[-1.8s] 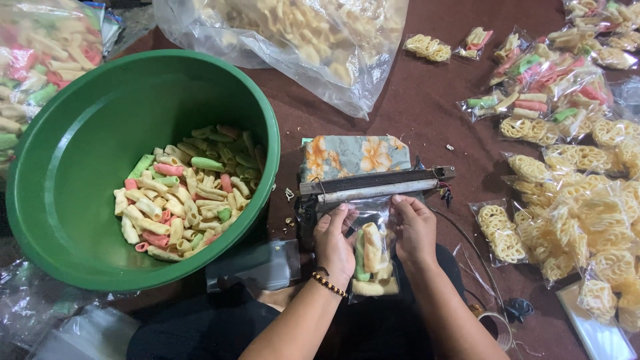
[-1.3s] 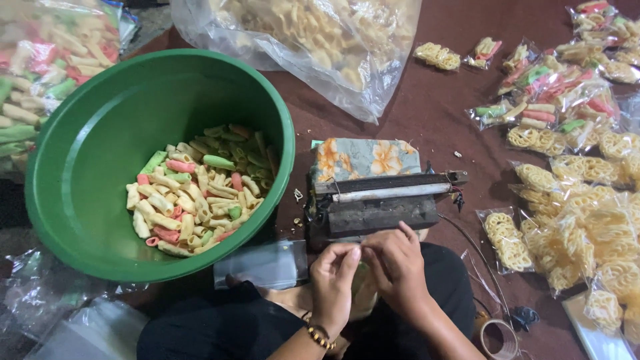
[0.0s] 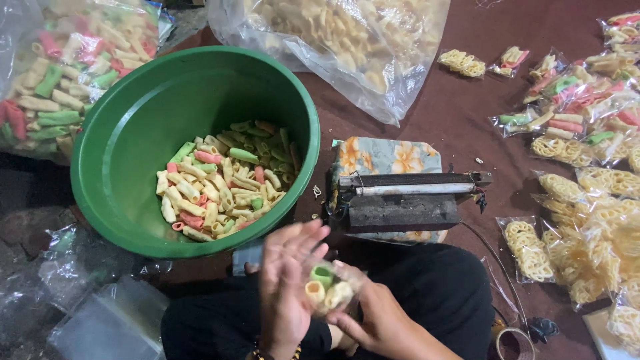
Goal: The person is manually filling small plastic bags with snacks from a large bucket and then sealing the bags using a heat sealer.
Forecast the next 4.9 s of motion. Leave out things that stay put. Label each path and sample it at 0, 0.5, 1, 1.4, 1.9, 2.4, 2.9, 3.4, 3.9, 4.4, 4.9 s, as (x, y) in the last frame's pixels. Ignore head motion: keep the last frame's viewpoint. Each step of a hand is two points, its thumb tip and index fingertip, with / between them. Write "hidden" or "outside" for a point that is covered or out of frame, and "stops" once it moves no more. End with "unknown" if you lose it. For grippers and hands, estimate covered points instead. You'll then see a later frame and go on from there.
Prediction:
small clear bag of cream and green tube snacks: (330, 288) (339, 305) (547, 167) (538, 161) (527, 153) stops
small clear plastic bag: hidden hidden hidden hidden hidden (276, 249) (296, 249) (318, 276) (309, 303) (348, 234) (321, 270)
left hand: (299, 262)/(303, 233) (319, 290)/(324, 273) (324, 242)/(322, 230) (328, 271)/(315, 256) (318, 268)/(306, 253) (320, 265)/(309, 249) (301, 256)/(309, 247) (306, 300)/(316, 265) (309, 308)/(304, 298) (287, 293)/(287, 277) (270, 292)/(264, 257)
right hand: (333, 320)/(335, 262) (340, 312)/(337, 275) (518, 224)/(548, 182) (461, 240)/(445, 211) (428, 267)/(412, 242) (414, 274)/(401, 251) (392, 272)/(381, 249) (340, 289)/(340, 283) (321, 311)/(320, 312) (376, 248)/(359, 252) (371, 249)/(356, 252)

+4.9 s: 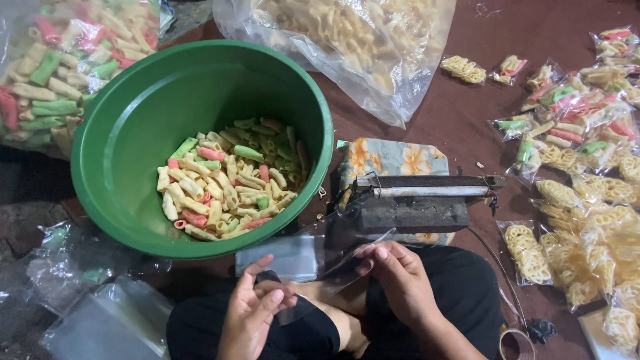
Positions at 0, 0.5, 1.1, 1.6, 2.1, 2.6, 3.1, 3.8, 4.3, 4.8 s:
small clear plastic bag: (330, 272) (207, 284) (174, 277) (231, 262) (240, 250) (241, 246) (231, 235) (223, 250) (239, 233) (230, 220)
handful of cream tube snacks: hidden hidden hidden hidden hidden hidden (233, 188) (256, 173) (282, 211) (261, 219)
left hand: (279, 295)/(271, 258) (167, 298)/(170, 285) (124, 302)/(137, 292) (229, 252)/(228, 251) (244, 246)/(239, 254) (248, 248)/(241, 257) (234, 242)/(230, 250) (218, 241)/(223, 233) (226, 235)/(234, 236) (216, 218)/(217, 211)
right hand: (383, 251)/(367, 254) (312, 258)/(303, 246) (243, 274)/(261, 254) (273, 266)/(281, 266) (250, 198)/(249, 174) (241, 205)/(229, 178) (236, 199)/(233, 190) (256, 183)/(244, 170) (270, 208)/(262, 195) (245, 219)/(234, 191)

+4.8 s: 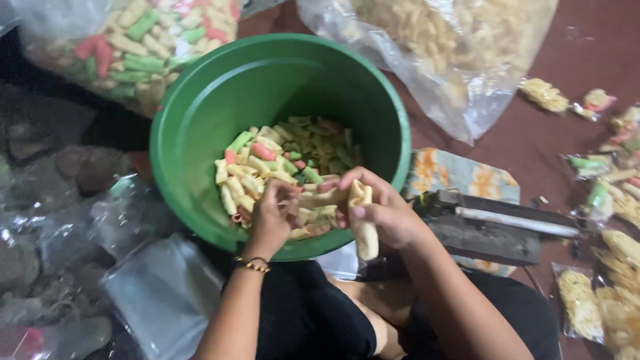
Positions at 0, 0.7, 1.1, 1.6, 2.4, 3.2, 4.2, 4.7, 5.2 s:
small clear plastic bag: (310, 205) (299, 203) (299, 195) (242, 177) (255, 185) (291, 189) (356, 263) (354, 281) (388, 290)
handful of cream tube snacks: (360, 215) (323, 224) (307, 179) (241, 169) (254, 180) hidden (358, 291) (352, 313) (400, 291)
handful of pink and cream tube snacks: hidden hidden hidden hidden (302, 177) hidden (359, 254) (356, 271) (385, 290)
left hand: (291, 199)/(294, 192) (296, 206)/(303, 186) (297, 209)/(303, 181) (251, 194)/(228, 166) (259, 207)/(241, 176) (293, 211)/(287, 163) (351, 293)/(351, 273) (362, 301)/(370, 249) (383, 284)/(392, 244)
right hand: (348, 212)/(335, 181) (306, 227)/(300, 196) (295, 175)/(310, 161) (291, 159)/(292, 157) (302, 181)/(308, 180) (294, 212)/(306, 195) (358, 237)/(357, 229) (368, 246)/(365, 230) (435, 253)/(411, 259)

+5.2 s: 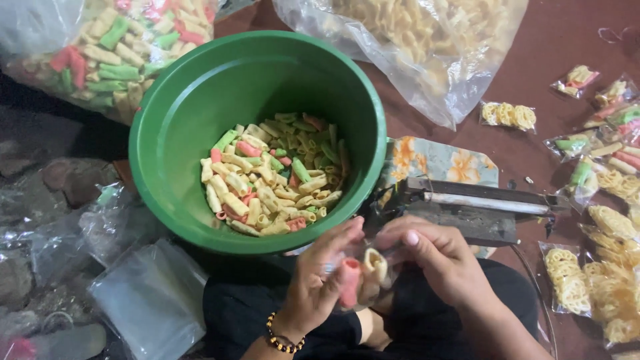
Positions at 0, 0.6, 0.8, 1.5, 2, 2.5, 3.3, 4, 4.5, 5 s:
small clear plastic bag: (360, 275) (400, 288) (402, 298) (420, 300) (432, 272) (418, 254) (375, 282) (353, 292) (539, 242) outside
handful of cream tube snacks: (372, 275) (445, 279) (465, 288) (491, 293) (488, 288) (465, 271) (454, 282) (439, 299) hidden hidden
handful of pink and cream tube snacks: (357, 275) (429, 276) (446, 284) (474, 287) (476, 268) (455, 249) (445, 270) (430, 300) hidden hidden
left hand: (349, 269)/(362, 230) (411, 279)/(412, 278) (428, 282)/(426, 278) (452, 286)/(468, 275) (458, 224)/(458, 226) (436, 203)/(434, 207) (423, 261)/(426, 257) (436, 288)/(430, 271) (347, 275)/(347, 257) (337, 271)/(331, 249)
right hand: (406, 236)/(385, 244) (482, 292)/(492, 296) (506, 302)/(515, 303) (529, 335)/(527, 319) (510, 227)/(502, 226) (490, 211)/(487, 214) (485, 261)/(489, 260) (436, 325)/(430, 292) (619, 282)/(596, 250) outside

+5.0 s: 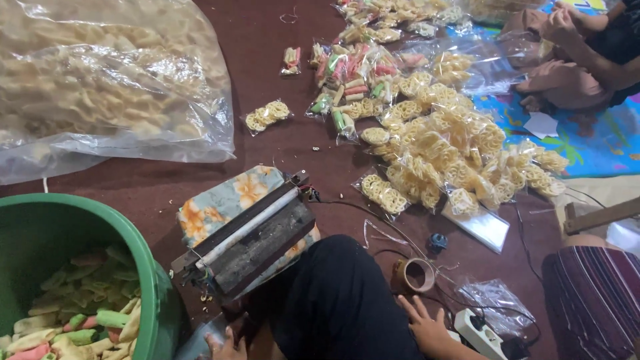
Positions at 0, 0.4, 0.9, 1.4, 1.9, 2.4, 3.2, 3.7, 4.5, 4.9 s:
small clear plastic bag: (205, 338) (200, 345) (209, 348) (194, 358) (220, 350) outside outside outside outside outside
left hand: (247, 336)/(227, 324) (230, 337)/(210, 332) (191, 352)/(185, 344) outside/(197, 350) outside/(194, 329) outside outside outside outside outside
right hand: (411, 334)/(398, 318) (429, 355)/(411, 332) (418, 340)/(417, 336) (341, 281)/(336, 268) (262, 339)/(266, 337) (265, 342)/(252, 325) outside outside/(23, 359) (156, 313)/(131, 312) (155, 312)/(136, 317)

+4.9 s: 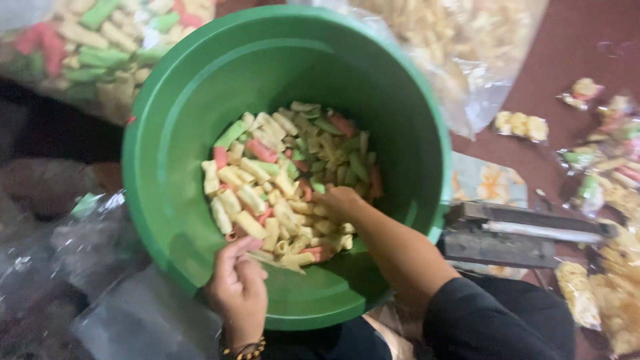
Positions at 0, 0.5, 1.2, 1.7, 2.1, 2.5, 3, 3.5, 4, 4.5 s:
small clear plastic bag: (272, 258) (290, 260) (288, 231) (318, 235) (357, 256) (442, 262) (442, 283) (510, 336) (493, 330) (496, 341)
handful of green and cream tube snacks: (320, 190) (323, 177) (305, 193) (370, 251) (412, 251) (484, 291) (504, 329) (551, 342) (498, 308) (501, 335)
left hand: (245, 264)/(252, 241) (254, 255)/(252, 248) (284, 233)/(293, 207) (329, 248)/(330, 206) (389, 285)/(406, 250) (429, 298)/(430, 254) (460, 343)/(476, 290) outside/(509, 254) (466, 350)/(471, 298) (462, 351)/(469, 295)
right hand: (331, 209)/(316, 200) (328, 198)/(317, 179) (305, 220)/(296, 184) (390, 277)/(359, 238) (429, 281)/(410, 232) (483, 318)/(480, 262) (484, 353)/(476, 285) (538, 338)/(574, 316) (544, 302)/(545, 256) (599, 358)/(566, 307)

